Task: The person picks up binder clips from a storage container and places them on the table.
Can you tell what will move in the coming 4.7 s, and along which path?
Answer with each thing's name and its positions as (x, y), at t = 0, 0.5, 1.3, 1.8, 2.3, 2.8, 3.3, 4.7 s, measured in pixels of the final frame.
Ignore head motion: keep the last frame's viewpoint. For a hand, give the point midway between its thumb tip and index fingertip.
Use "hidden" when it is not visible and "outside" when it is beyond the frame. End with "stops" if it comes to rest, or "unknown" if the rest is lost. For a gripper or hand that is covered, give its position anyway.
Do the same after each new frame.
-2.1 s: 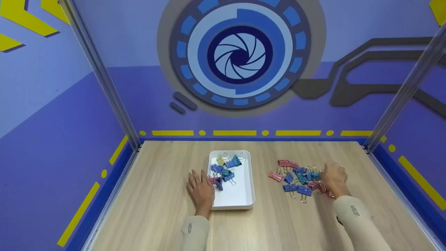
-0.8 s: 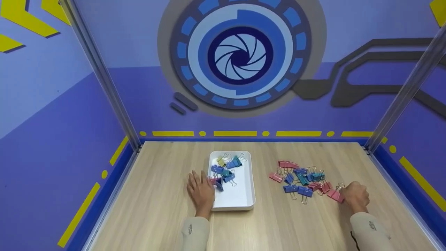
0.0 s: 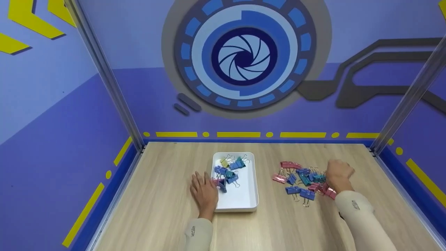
blue binder clip: (233, 178) (233, 178) (239, 190) (241, 189) (253, 174) (289, 179) hidden (302, 186)
right hand: (331, 174) (260, 167) (240, 190) (243, 193) (253, 178) (286, 181) (300, 190) (255, 168)

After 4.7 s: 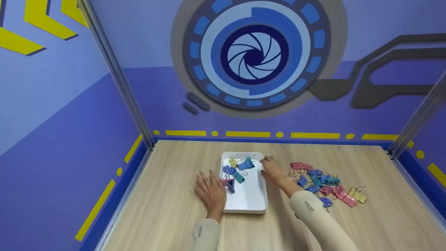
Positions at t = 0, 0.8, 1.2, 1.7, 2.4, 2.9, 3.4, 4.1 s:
blue binder clip: (243, 166) (242, 168) (247, 176) (251, 175) (277, 178) (282, 186) (287, 188) hidden
teal binder clip: (239, 178) (239, 178) (243, 185) stops
right hand: (264, 169) (246, 172) (251, 180) (252, 183) (276, 180) (283, 189) (285, 189) (273, 169)

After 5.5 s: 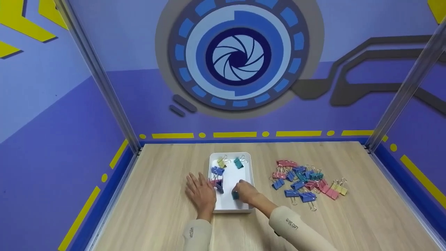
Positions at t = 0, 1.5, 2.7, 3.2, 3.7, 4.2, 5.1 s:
teal binder clip: (236, 195) (271, 179) (273, 181) (286, 189) stops
teal binder clip: (238, 163) (238, 163) (238, 163) (238, 163) (237, 162) (238, 174) (238, 185)
right hand: (240, 197) (270, 183) (273, 179) (242, 171) (241, 174) (242, 175) (240, 189)

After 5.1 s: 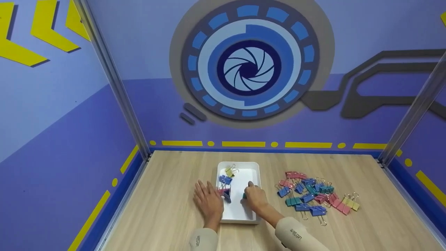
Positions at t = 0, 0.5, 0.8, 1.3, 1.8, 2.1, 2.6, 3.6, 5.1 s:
teal binder clip: (245, 195) (245, 197) (246, 194) (268, 192) (279, 208) (282, 207) stops
blue binder clip: (227, 196) (227, 196) (227, 196) (227, 196) (227, 196) (227, 196) (227, 196) (228, 196) (247, 190)
right hand: (247, 200) (249, 199) (248, 197) (267, 196) (279, 209) (282, 208) (274, 195) (231, 196) (249, 193)

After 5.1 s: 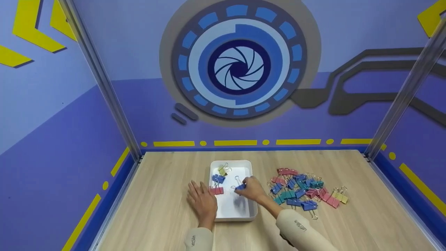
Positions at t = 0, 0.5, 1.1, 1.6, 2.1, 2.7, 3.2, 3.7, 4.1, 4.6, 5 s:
blue binder clip: (240, 188) (300, 184) (329, 210) (326, 206) stops
pink binder clip: (217, 191) (217, 191) (217, 191) (217, 191) (217, 191) (217, 191) (215, 190) (226, 193) (239, 197) (241, 196) (242, 193)
right hand: (242, 190) (299, 184) (328, 211) (325, 205) (300, 189) (235, 184) (222, 195) (230, 195) (242, 197) (243, 197) (242, 191)

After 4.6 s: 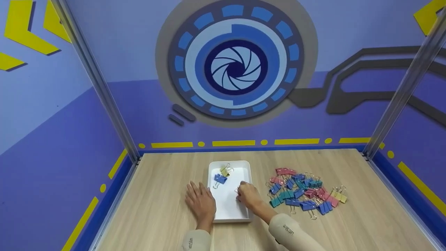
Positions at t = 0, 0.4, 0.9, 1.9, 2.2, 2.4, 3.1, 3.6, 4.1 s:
pink binder clip: (239, 197) (240, 194) (243, 191) (286, 215) (286, 212) (285, 208) (287, 203) stops
right hand: (242, 198) (240, 192) (242, 190) (282, 213) (282, 212) (282, 207) (277, 190) (227, 176) (223, 188)

